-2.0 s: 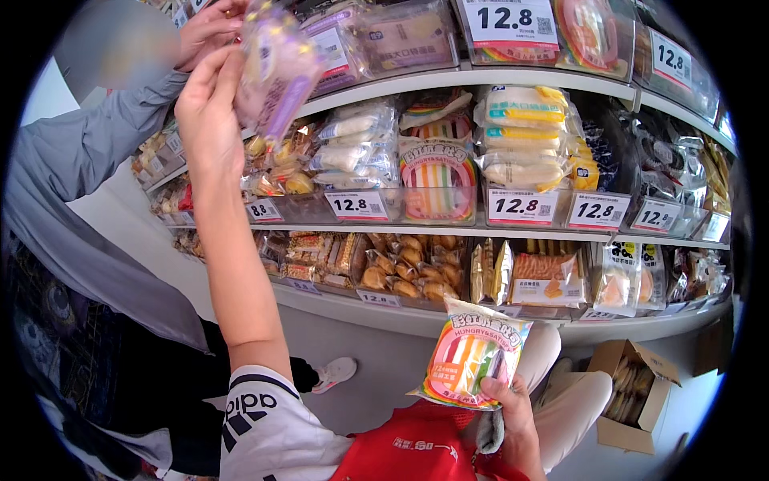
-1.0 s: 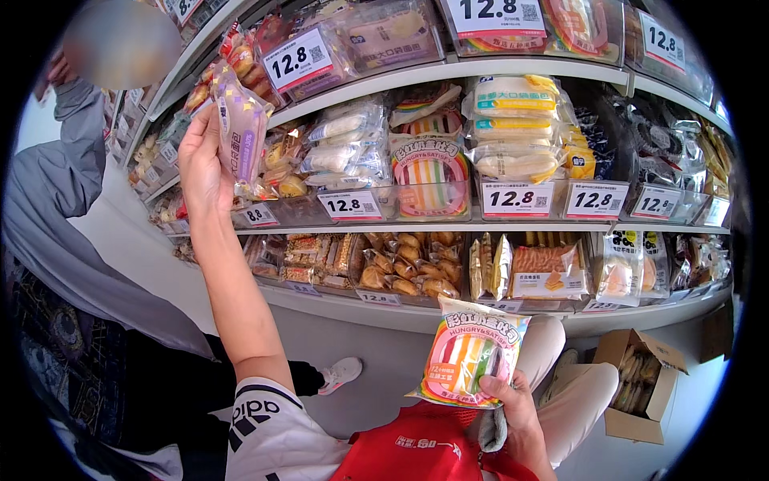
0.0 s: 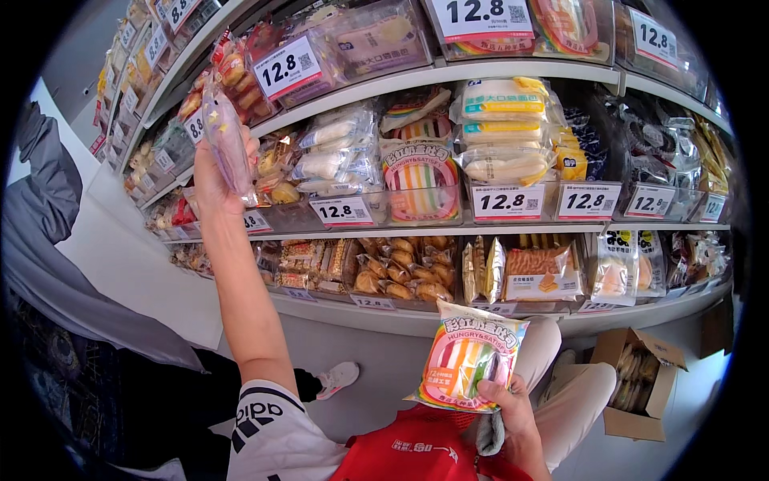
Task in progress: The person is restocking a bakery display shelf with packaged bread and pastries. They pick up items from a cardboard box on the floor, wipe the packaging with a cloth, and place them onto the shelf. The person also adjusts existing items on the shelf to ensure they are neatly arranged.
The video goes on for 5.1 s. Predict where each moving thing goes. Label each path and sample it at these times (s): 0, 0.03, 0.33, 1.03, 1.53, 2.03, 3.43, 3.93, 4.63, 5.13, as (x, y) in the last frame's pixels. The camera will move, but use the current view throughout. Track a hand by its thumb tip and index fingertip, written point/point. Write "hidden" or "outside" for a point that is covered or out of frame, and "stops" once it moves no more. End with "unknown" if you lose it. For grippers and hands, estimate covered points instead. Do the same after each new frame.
purple bread packet: (227, 142) (227, 142) (228, 141) (264, 73) outside outside (364, 1) outside (361, 11) (365, 19)
left hand: (218, 121)/(222, 122) (218, 121)/(223, 122) (220, 118)/(223, 122) (234, 61)/(247, 49) outside outside outside (347, 21)/(351, 16) (340, 3)/(343, 3) (367, 6)/(364, 3)

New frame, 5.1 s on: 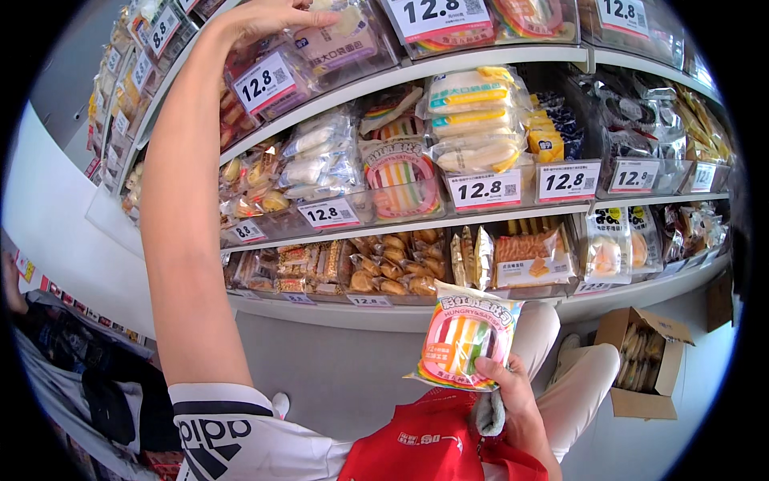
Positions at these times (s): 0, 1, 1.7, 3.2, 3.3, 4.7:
purple bread packet: (333, 29) (336, 42) (330, 49) (338, 52) stops
left hand: (332, 17)/(331, 14) (336, 6)/(334, 20) outside/(328, 23) (445, 169)/(436, 147) (444, 167)/(436, 151) (444, 191)/(458, 165)

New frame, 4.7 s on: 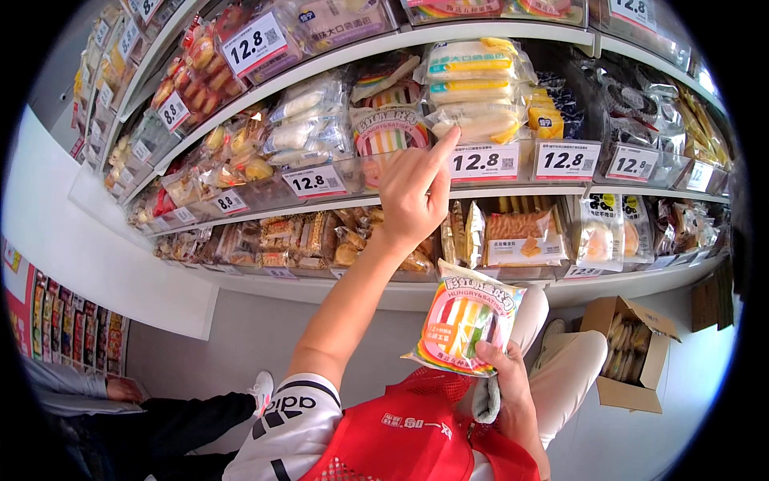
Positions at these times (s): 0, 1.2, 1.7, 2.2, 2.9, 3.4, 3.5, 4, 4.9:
rainbow toast packet: (466, 320) (468, 321) (470, 319) (432, 341) (346, 97) (365, 97) (365, 100) (380, 123) (377, 128)
grey cloth: (485, 399) (487, 400) (486, 399) (470, 402) (499, 391) (495, 392) (494, 392) (506, 388) (575, 307)
left hand: (440, 161)/(457, 134) (434, 122)/(424, 118) (425, 174)/(406, 156) (414, 359)/(441, 306) (346, 108)/(310, 81) (362, 96)/(360, 72) (360, 98)/(367, 74) (377, 118)/(378, 73) (407, 107)/(397, 95)
right hand: (481, 345)/(474, 333) (483, 345)/(475, 332) (481, 345)/(475, 332) (435, 372)/(440, 355) (487, 352)/(482, 345) (482, 352)/(477, 349) (480, 352)/(475, 349) (499, 347)/(491, 345) (578, 260)/(576, 245)

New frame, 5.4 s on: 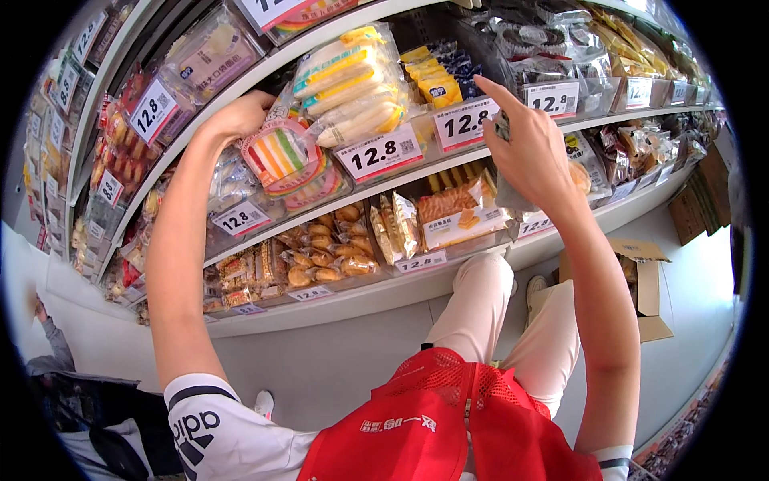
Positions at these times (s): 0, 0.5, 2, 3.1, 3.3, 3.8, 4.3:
rainbow toast packet: (279, 150) (277, 153) (284, 161) (287, 163) (295, 163) (289, 163) (282, 164)
grey cloth: (509, 168) (532, 287) (547, 317) stops
left hand: (282, 114)/(290, 113) (271, 118)/(278, 118) (255, 114)/(252, 108) (289, 134)/(277, 105) (290, 133)/(277, 108) (391, 143)/(348, 42) (390, 141)/(331, 32)
right hand: (493, 125)/(483, 87) (526, 251)/(525, 228) (553, 282)/(548, 278) stops

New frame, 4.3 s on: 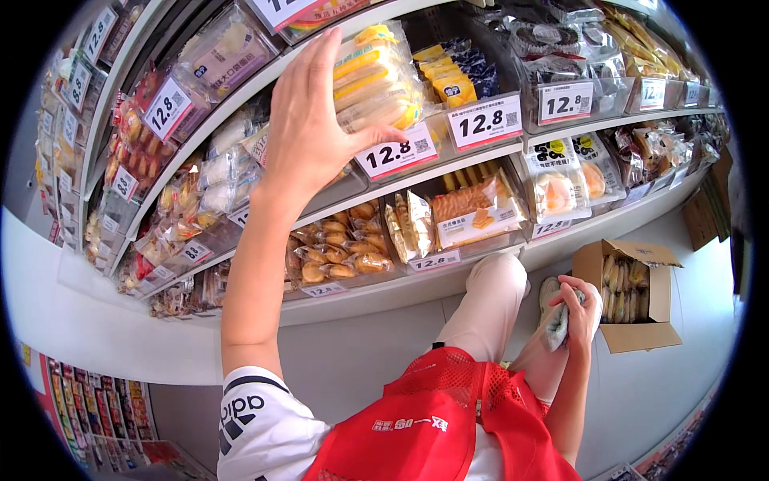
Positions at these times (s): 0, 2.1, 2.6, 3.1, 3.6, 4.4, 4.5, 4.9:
grey cloth: (558, 322) (524, 330) (620, 341) (589, 351) (596, 338) (594, 353) (602, 361) (622, 378)
left hand: (403, 141)/(342, 33) (499, 326)/(495, 298) (483, 321)/(482, 310) (478, 303)/(475, 303) (476, 305)/(473, 305) (376, 350)/(376, 351) (374, 366)/(373, 366) (423, 377)/(416, 363)
right hand: (566, 283)/(560, 281) (536, 324)/(536, 312) (640, 323)/(630, 328) (591, 340)/(598, 340) (582, 321)/(593, 311) (598, 330)/(607, 323) (604, 329)/(611, 322) (618, 342)/(631, 332)

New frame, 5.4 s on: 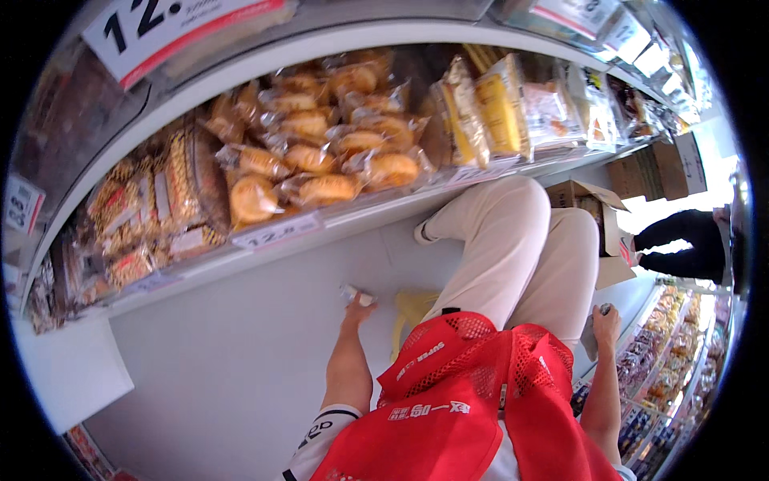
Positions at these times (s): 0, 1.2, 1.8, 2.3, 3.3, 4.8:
grey cloth: (592, 333) (587, 261) (569, 280) (588, 271) (567, 258) (513, 312)
small white and blue bread packet: (357, 296) (347, 292) (560, 274) (602, 247) (564, 269) hidden
left hand: (378, 305)/(358, 289) (352, 298)/(341, 286) (517, 251)/(508, 256) (556, 208)/(541, 216) (515, 285)/(529, 233) unknown
right hand: (596, 307)/(606, 307) (590, 236)/(595, 231) (564, 232)/(555, 229) (592, 215)/(586, 229) (544, 249)/(540, 255) (499, 280)/(497, 280)

